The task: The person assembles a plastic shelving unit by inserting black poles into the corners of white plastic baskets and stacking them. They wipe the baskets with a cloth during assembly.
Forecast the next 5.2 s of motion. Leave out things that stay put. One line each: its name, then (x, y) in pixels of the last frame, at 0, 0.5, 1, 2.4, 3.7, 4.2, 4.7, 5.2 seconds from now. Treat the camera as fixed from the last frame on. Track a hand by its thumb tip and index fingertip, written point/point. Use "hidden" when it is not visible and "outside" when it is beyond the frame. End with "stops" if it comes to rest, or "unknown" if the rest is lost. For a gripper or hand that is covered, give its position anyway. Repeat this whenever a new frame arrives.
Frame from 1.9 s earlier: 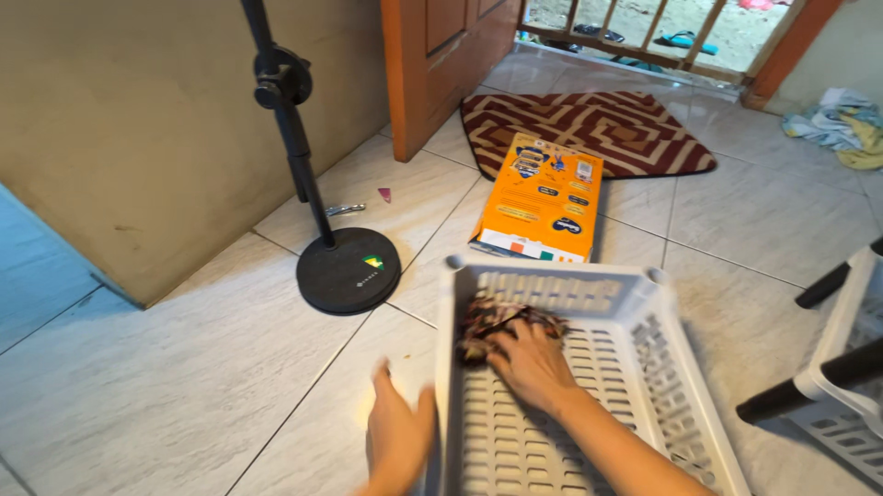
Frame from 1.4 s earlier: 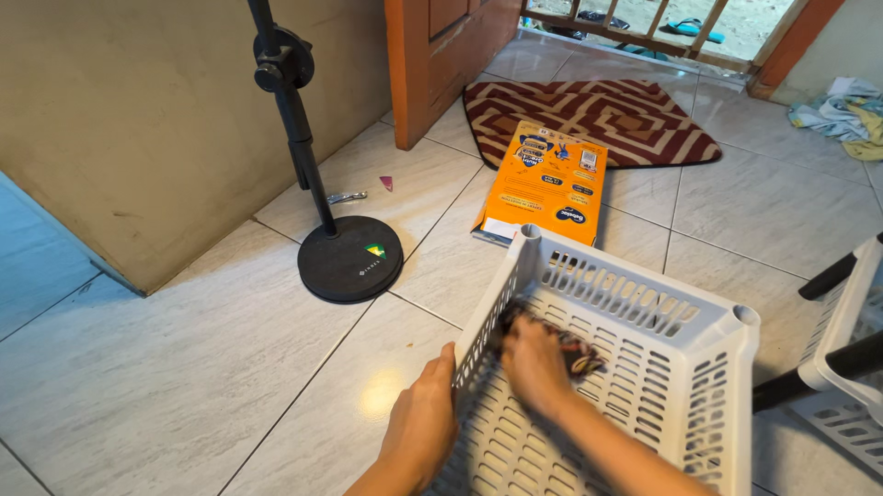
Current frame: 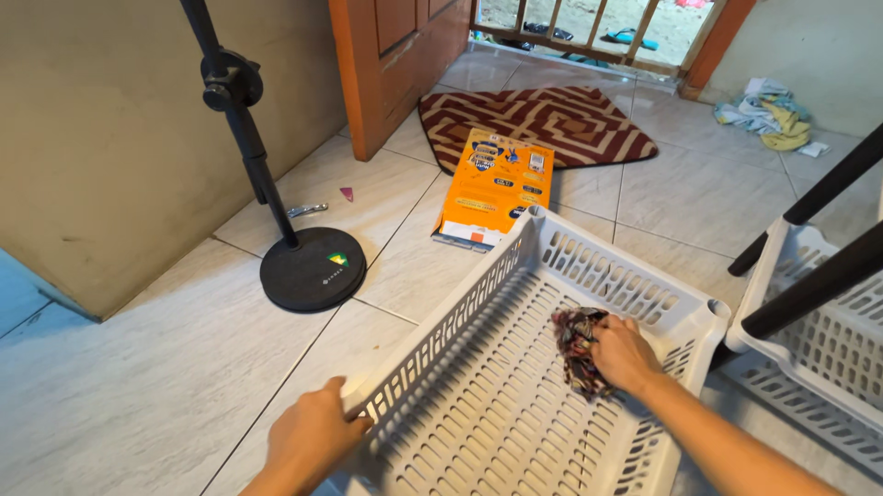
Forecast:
white slotted plastic basket: (517, 386) (507, 377) (511, 369) (516, 376) (497, 360) (514, 346) (517, 356) (518, 358)
dark patterned cloth: (582, 351) (443, 485) (375, 400) (337, 407) (371, 323) (419, 284) (316, 406) (469, 396)
left hand: (368, 416)/(343, 385) (345, 370)/(281, 351) (331, 376)/(268, 350) (283, 357)/(305, 365) (287, 353)/(304, 363) (284, 355)/(307, 357) (264, 339)/(320, 356) (341, 387)/(293, 377)
right hand: (574, 341)/(564, 331) (465, 468)/(442, 457) (418, 401)/(401, 391) (336, 397)/(335, 381) (376, 344)/(357, 321) (423, 306)/(398, 271) (324, 444)/(307, 432) (471, 380)/(459, 375)

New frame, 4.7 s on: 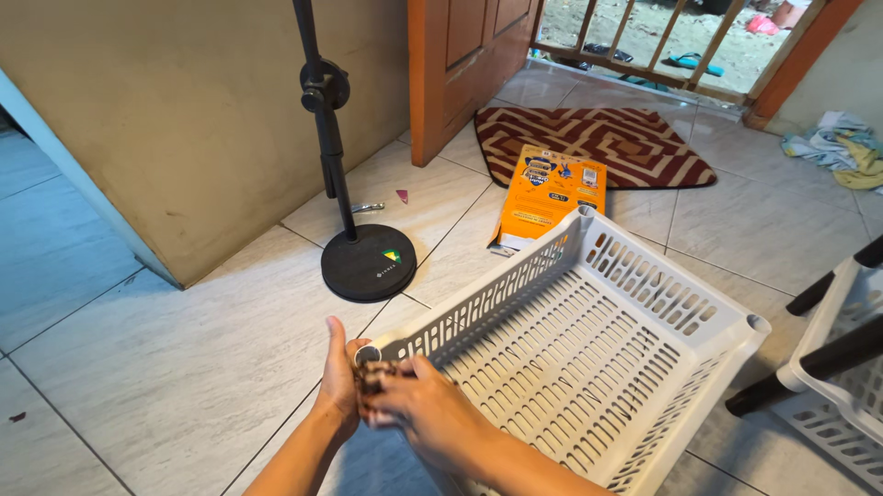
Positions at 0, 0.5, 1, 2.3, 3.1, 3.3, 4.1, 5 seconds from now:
white slotted plastic basket: (563, 365) (563, 367) (557, 367) (545, 385) (563, 398) (566, 400) (562, 393) (571, 389)
dark patterned cloth: (378, 386) (511, 399) (406, 375) (447, 451) (513, 388) (415, 379) (556, 474) (410, 428)
left hand: (331, 322)/(376, 344) (394, 375)/(350, 360) (389, 378)/(356, 345) (388, 387)/(379, 344) (398, 376)/(391, 379) (397, 380)/(390, 379) (403, 371)/(387, 366) (410, 364)/(395, 368)
right hand: (384, 420)/(369, 408) (514, 384)/(503, 378) (411, 407)/(398, 394) (466, 463)/(440, 458) (516, 403)/(504, 376) (430, 406)/(410, 388) (567, 468)/(539, 479) (424, 444)/(406, 431)

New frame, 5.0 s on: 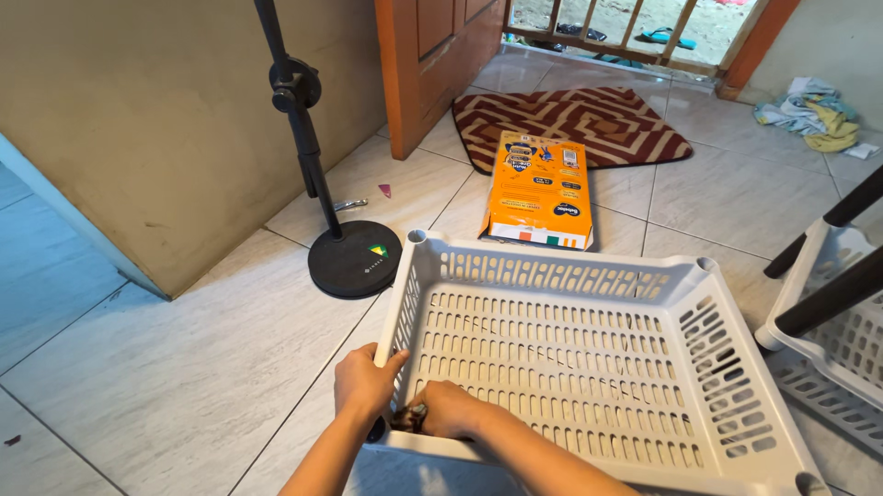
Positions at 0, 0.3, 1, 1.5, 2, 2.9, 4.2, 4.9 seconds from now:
white slotted plastic basket: (563, 366) (553, 361) (558, 359) (550, 365) (539, 367) (527, 356) (544, 392) (555, 405)
dark patterned cloth: (411, 416) (556, 434) (394, 450) (625, 436) (393, 392) (331, 341) (641, 309) (646, 355)
left hand: (406, 354)/(392, 359) (406, 356)/(387, 366) (391, 375)/(397, 401) (375, 373)/(381, 415) (293, 404)/(384, 412) (356, 339)/(364, 370) (386, 372)/(356, 340) (425, 419)/(419, 405)
right hand: (425, 431)/(407, 419) (548, 435)/(552, 431) (395, 469)/(397, 444) (599, 410)/(610, 408) (339, 406)/(348, 388) (339, 352)/(333, 335) (635, 323)/(634, 303) (639, 340)/(632, 340)

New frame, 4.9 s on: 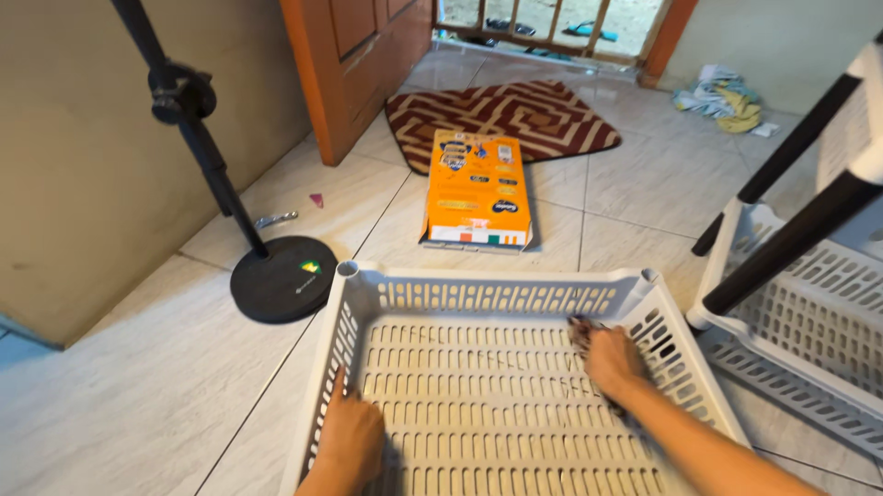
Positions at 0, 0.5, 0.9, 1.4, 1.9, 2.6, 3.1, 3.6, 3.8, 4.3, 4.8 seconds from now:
white slotted plastic basket: (504, 406) (498, 403) (507, 397) (501, 394) (486, 394) (474, 412) (483, 390) (457, 385) (465, 376) (463, 382) (511, 369)
dark patterned cloth: (588, 344) (565, 348) (414, 362) (521, 331) (442, 490) (577, 371) (469, 495) (424, 327) (380, 338) (383, 412) (428, 469)
left hand: (370, 440)/(363, 425) (378, 446)/(378, 405) (371, 436)/(374, 401) (373, 434)/(371, 406) (373, 435)/(367, 379) outside/(461, 495) (361, 427)/(275, 397) (368, 410)/(300, 369) (367, 405)/(300, 364) (353, 394)/(292, 355) (412, 393)/(377, 324)
right hand: (580, 330)/(573, 332) (562, 331)/(555, 323) (396, 364)/(387, 355) (544, 341)/(518, 331) (474, 478)/(453, 469) (584, 384)/(578, 368) (495, 495)/(477, 492) (422, 331)/(420, 323) (369, 346)/(365, 344) (392, 426)/(376, 418) (440, 451)/(426, 440)

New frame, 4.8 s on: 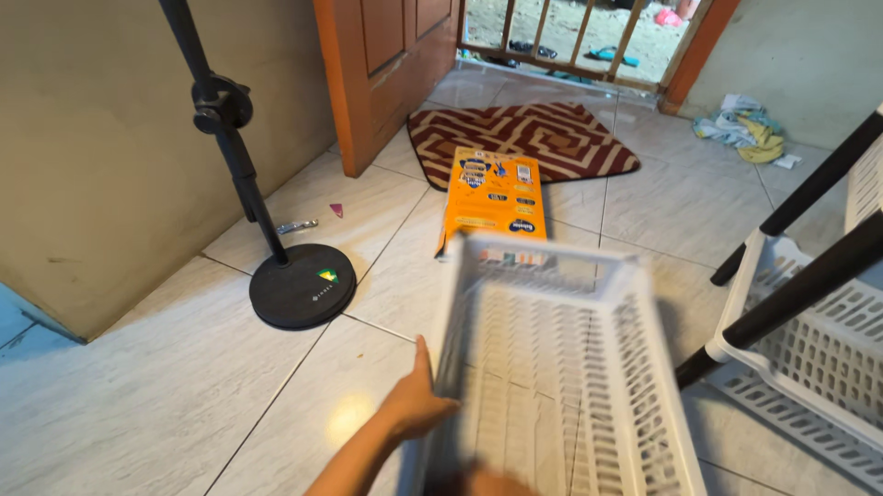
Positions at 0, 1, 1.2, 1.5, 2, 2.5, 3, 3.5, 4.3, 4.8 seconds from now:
white slotted plastic basket: (541, 386) (554, 373) (561, 373) (544, 375) (521, 365) (512, 375) (515, 381) (492, 358) (566, 237) (530, 245)
dark patterned cloth: (455, 482) (430, 444) (473, 473) (467, 452) (458, 421) outside (588, 463) (660, 398) (597, 174) (434, 159)
left hand: (441, 404)/(408, 334) (406, 401)/(422, 344) (408, 397)/(421, 341) (402, 376)/(381, 342) (386, 410)/(316, 370) (376, 415)/(315, 373) (373, 401)/(312, 358) (478, 480)/(462, 486) (401, 131)/(406, 167) (324, 157)/(330, 194)
right hand: (468, 465)/(454, 453) (450, 460)/(424, 461) outside outside (408, 440)/(399, 431) outside outside (630, 359)/(618, 346) (618, 154)/(580, 149) (461, 176)/(454, 158)

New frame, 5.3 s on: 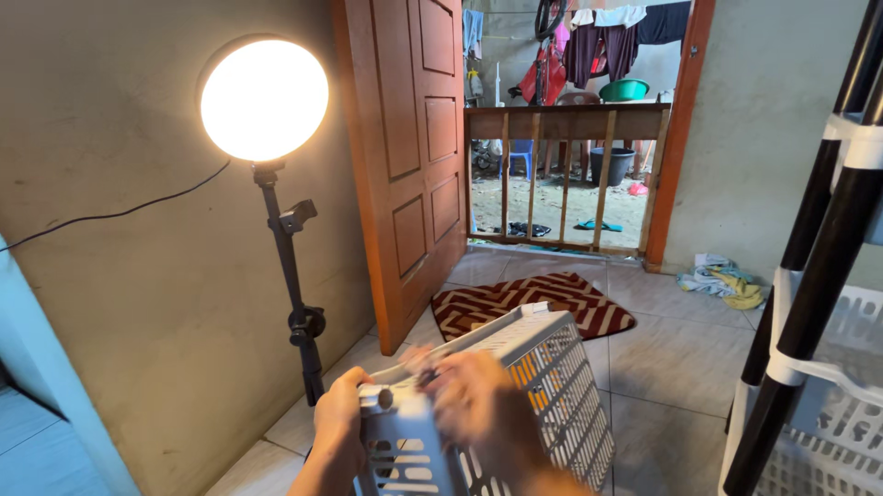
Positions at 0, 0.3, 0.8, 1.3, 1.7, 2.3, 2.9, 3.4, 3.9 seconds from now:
white slotted plastic basket: (497, 420) (481, 423) (482, 431) (478, 402) (504, 418) (480, 420) (486, 435) (490, 443) (509, 465)
dark patterned cloth: (428, 372) (469, 347) (494, 372) (507, 445) (503, 323) (495, 455) outside outside (577, 492)
left hand: (365, 379)/(370, 389) (357, 393)/(368, 401) (343, 366)/(377, 383) (380, 335)/(392, 331) (406, 319)/(418, 317) (364, 378)/(382, 387) (339, 426)/(362, 447) (328, 434)/(351, 455) (337, 448)/(360, 475)
right hand: (452, 390)/(458, 370) (465, 359)/(465, 348) (499, 358)/(495, 356) (513, 456)/(499, 450) (442, 351)/(434, 344) (499, 458)/(486, 447) outside outside outside/(567, 484)

